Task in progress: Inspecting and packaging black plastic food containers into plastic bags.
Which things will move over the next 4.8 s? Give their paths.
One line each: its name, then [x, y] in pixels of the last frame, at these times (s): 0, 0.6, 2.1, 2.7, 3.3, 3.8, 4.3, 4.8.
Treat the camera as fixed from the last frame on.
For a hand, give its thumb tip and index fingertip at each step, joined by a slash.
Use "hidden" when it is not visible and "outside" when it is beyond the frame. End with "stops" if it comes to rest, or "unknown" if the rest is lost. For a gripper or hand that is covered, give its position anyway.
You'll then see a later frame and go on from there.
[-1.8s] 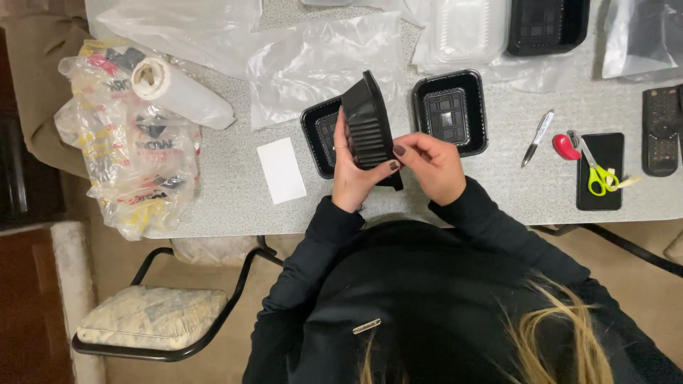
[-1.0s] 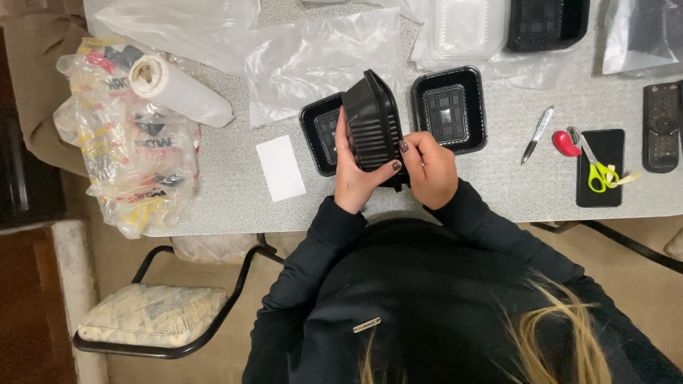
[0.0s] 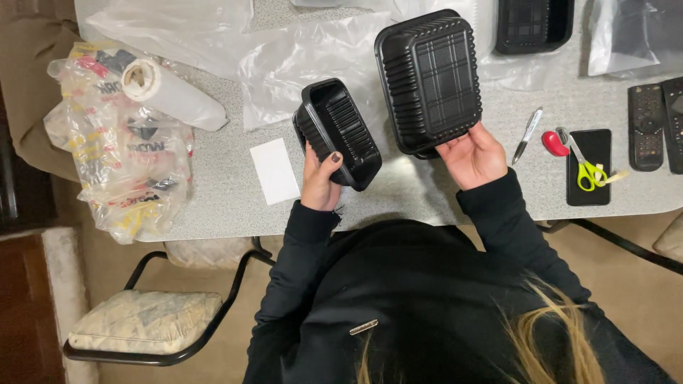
black plastic container: [429, 81] [447, 73] [437, 113] stops
black plastic container: hidden hidden hidden [396, 133] [387, 108] [435, 99] [432, 79] [473, 66]
black plastic container stack: [339, 133] [345, 131] [369, 127] [362, 131] [347, 129] stops
left hand: [338, 154]/[324, 118] [344, 151]/[329, 116] [400, 164]/[341, 109] [388, 166]/[354, 113] [352, 147]/[332, 116] [347, 152]/[338, 121] stops
right hand: [474, 114]/[453, 101] [476, 116]/[469, 106] [399, 145]/[397, 145] [415, 139]/[412, 144] [428, 154]/[423, 138] [477, 117]/[460, 99] [489, 109]/[471, 90] [482, 115]/[492, 99]

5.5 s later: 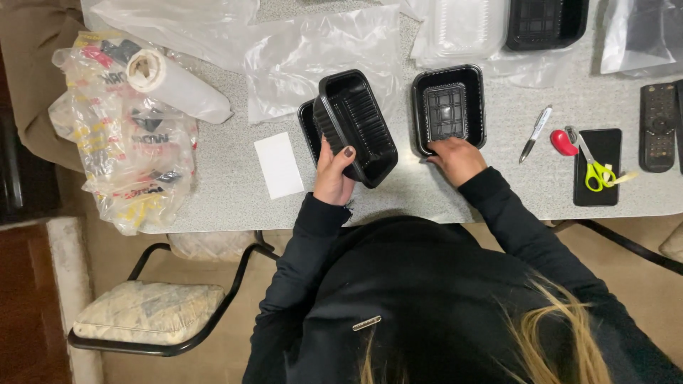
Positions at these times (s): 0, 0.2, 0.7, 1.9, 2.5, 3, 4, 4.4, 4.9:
black plastic container: hidden hidden hidden hidden hidden [396, 121] [440, 89] [450, 85] [456, 108]
black plastic container stack: [356, 127] [362, 126] [375, 120] [376, 117] [376, 116] [361, 122] [356, 129] stops
left hand: [351, 148]/[342, 115] [367, 152]/[345, 111] [404, 163]/[347, 102] [407, 163]/[345, 99] [407, 162]/[340, 101] [394, 158]/[342, 102] [346, 144]/[341, 117] stops
right hand: [429, 160]/[431, 145] [427, 150]/[426, 135] [402, 143]/[400, 140] [408, 139]/[403, 132] [405, 140]/[403, 131] [415, 136]/[414, 131] [495, 108]/[481, 86] [506, 104]/[494, 83] [451, 154]/[444, 144]

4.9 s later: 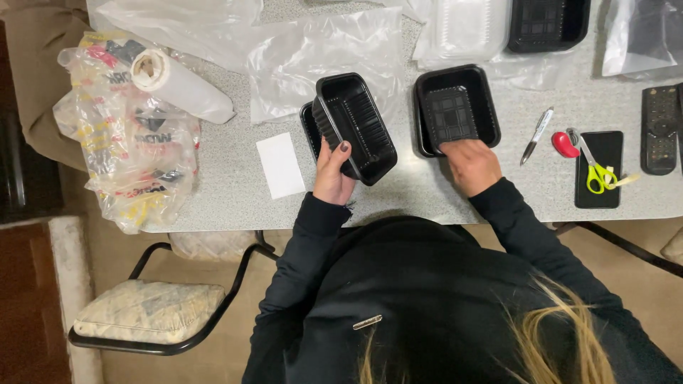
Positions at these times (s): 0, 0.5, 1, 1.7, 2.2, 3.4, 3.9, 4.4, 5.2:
black plastic container: hidden hidden hidden hidden [393, 126] [431, 80] [480, 76] [452, 108] [461, 99]
black plastic container stack: [355, 127] [360, 124] [370, 119] [372, 117] [362, 124] [345, 123] [345, 123] [349, 124] [383, 110]
left hand: [346, 144]/[341, 116] [361, 145]/[344, 112] [402, 161]/[344, 101] [403, 157]/[337, 104] [392, 157]/[346, 103] [348, 141]/[330, 110] [346, 142]/[330, 111] [348, 144]/[331, 112] [372, 149]/[350, 111]
right hand: [452, 154]/[445, 144] [428, 156]/[429, 138] [404, 146]/[394, 136] [404, 145]/[399, 136] [414, 148]/[408, 142] [485, 109]/[472, 88] [469, 135]/[470, 126] [431, 162]/[433, 148] [412, 161]/[409, 145]

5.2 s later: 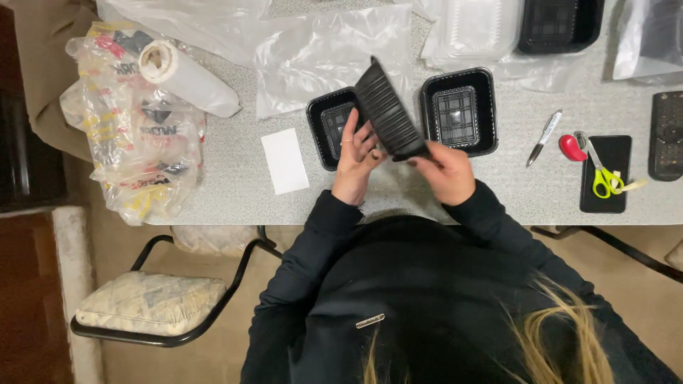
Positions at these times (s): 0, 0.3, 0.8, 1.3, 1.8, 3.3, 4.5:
black plastic container stack: [388, 111] [425, 98] [442, 102] [481, 86] [455, 116] stops
black plastic container stack: [334, 126] [334, 126] [345, 127] [346, 128] [332, 126] [380, 142] [368, 128]
left hand: [377, 150]/[355, 112] [361, 168]/[352, 141] [354, 168]/[355, 162] [357, 170]/[357, 162] [349, 163]/[349, 156] [390, 157]/[395, 147] [314, 139]/[319, 128]
right hand: [416, 163]/[413, 146] [470, 133]/[460, 107] [486, 131]/[467, 111] [468, 142]/[465, 127] [432, 171]/[436, 153] [399, 170]/[415, 113] [498, 102]/[484, 89]

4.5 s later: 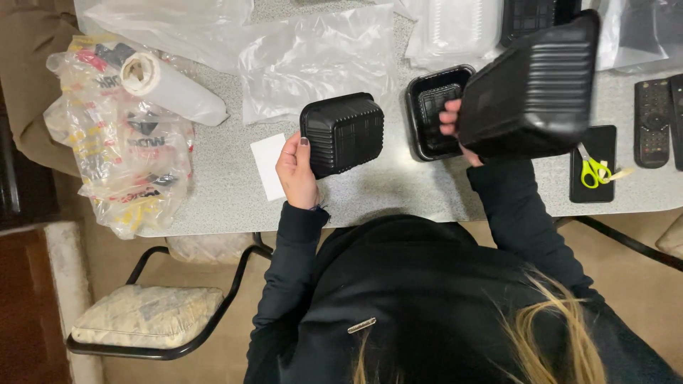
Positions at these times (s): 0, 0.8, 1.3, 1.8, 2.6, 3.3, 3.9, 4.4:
black plastic container stack: [341, 134] [333, 131] [335, 122] [371, 118] [313, 101] [324, 116] [330, 124] [330, 119]
black plastic container: [528, 91] [471, 78] [444, 108] [443, 102] [443, 102] [443, 102] hidden hidden
black plastic container: hidden hidden hidden [390, 111] [414, 107] [496, 108] [457, 76] [449, 110]
left hand: [303, 141]/[308, 128] [308, 142]/[310, 132] [319, 145]/[318, 136] [369, 148]/[367, 136] [300, 137]/[297, 138] [307, 141]/[305, 141] [310, 142]/[306, 135] [323, 146]/[312, 131]
right hand: [486, 95]/[471, 82] [501, 106]/[503, 109] [475, 135]/[491, 105] [392, 146]/[405, 102] [465, 102]/[460, 86] [483, 95]/[466, 83] [486, 114]/[493, 107] [476, 137]/[504, 110]

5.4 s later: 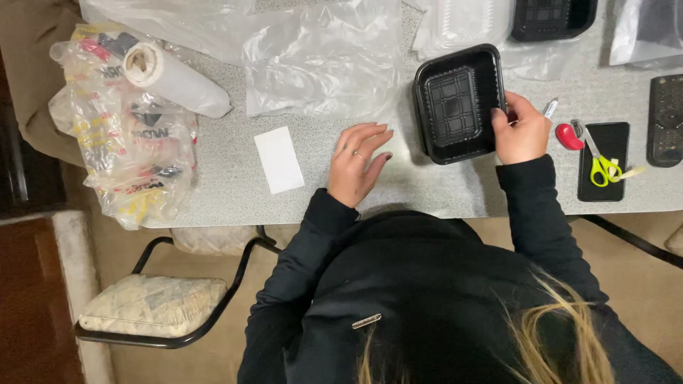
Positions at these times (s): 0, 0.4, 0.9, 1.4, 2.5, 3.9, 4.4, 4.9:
black plastic container stack: [443, 115] [443, 115] [454, 102] [475, 121] [397, 117] [404, 45] [516, 80] [510, 60]
clear plastic bag: [322, 60] [322, 60] [322, 60] [322, 60] [321, 86] [423, 94] [514, 144] [510, 123]
bagged black containers: hidden hidden hidden outside outside outside outside [310, 42]
left hand: [391, 155]/[391, 133] [413, 140]/[397, 103] [418, 130]/[405, 95] [410, 111]/[398, 86] [365, 130]/[386, 100] [397, 134]/[419, 134] outside [295, 82]/[291, 84]
right hand: [496, 110]/[501, 93] [478, 109]/[500, 87] [470, 99]/[480, 93] [486, 131]/[475, 115] [433, 91]/[421, 95] [427, 111]/[428, 88] [532, 143]/[519, 131] [526, 122]/[517, 112]

